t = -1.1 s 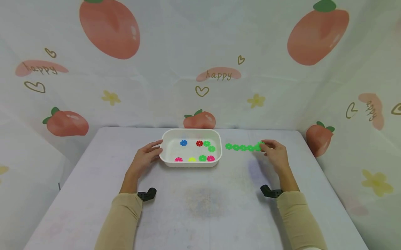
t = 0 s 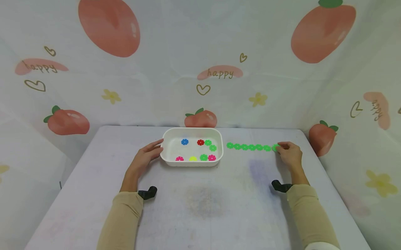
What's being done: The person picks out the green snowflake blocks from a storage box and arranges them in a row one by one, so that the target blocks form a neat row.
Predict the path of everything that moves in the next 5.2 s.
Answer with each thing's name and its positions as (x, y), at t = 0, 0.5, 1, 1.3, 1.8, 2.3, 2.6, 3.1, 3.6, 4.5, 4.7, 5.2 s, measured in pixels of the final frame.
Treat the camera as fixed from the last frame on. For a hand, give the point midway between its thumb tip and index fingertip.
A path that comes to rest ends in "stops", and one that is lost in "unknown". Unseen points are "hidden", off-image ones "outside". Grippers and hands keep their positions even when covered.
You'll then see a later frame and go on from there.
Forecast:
right hand: (277, 146) (277, 147) (276, 142) (268, 136) (256, 134) (245, 135) (238, 135) (226, 137) (213, 139) (195, 142) (193, 144) (189, 143)

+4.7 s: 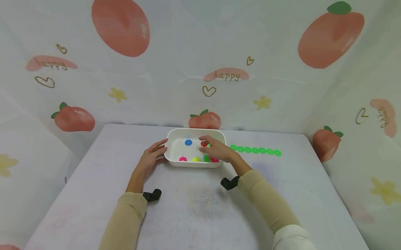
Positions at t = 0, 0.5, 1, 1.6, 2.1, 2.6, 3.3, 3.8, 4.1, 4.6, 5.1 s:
green snowflake block: (207, 158) (205, 157) (198, 151) (198, 151) (198, 150) (197, 144) (201, 139) (213, 139) (220, 139) (229, 141) (239, 145)
right hand: (197, 144) (193, 144) (192, 141) (193, 147) (193, 150) (192, 147) (196, 140) (209, 139) (216, 138) (226, 140) (236, 144)

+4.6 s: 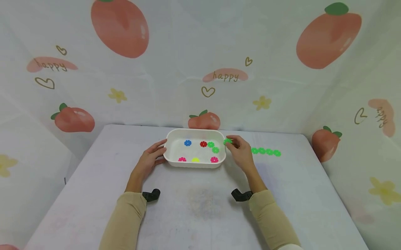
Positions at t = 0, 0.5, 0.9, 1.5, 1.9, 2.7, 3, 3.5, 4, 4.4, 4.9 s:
green snowflake block: (228, 141) (238, 145) (248, 148) (264, 149) (275, 149) (286, 153) stops
right hand: (225, 140) (235, 144) (246, 146) (264, 148) (276, 148) (288, 151) (288, 153) (289, 154) (289, 149) (281, 139) (266, 131)

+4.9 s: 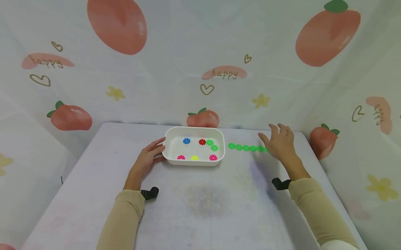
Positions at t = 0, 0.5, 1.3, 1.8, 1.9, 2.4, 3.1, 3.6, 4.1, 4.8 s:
green snowflake block: (209, 142) (209, 142) (209, 142) (209, 142) (209, 142) (209, 142) hidden hidden (197, 149) (193, 151)
right hand: (265, 129) (250, 130) (229, 135) (215, 138) (212, 139) (197, 143) (190, 141) (190, 143) (186, 143) (189, 146)

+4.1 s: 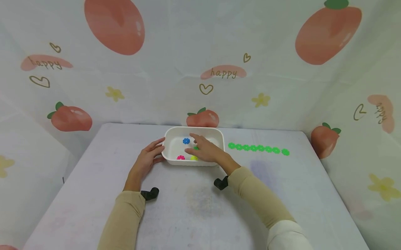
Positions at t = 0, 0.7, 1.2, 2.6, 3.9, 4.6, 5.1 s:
green snowflake block: (197, 149) (193, 151) (193, 150) (200, 130) (233, 132) (248, 136) (263, 138)
right hand: (186, 143) (188, 146) (189, 149) (197, 130) (230, 130) (248, 134) (263, 136)

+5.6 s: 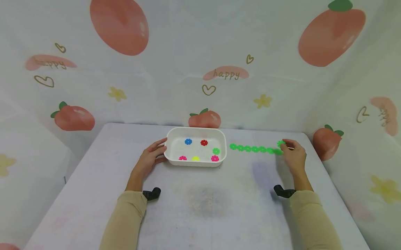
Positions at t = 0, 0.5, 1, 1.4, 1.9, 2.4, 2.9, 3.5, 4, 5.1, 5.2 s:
green snowflake block: (281, 144) (293, 149) (295, 153) stops
right hand: (282, 141) (296, 148) (298, 153) (299, 153) (289, 143) (276, 134) (262, 132) (243, 137) (230, 139) (199, 135) (196, 135)

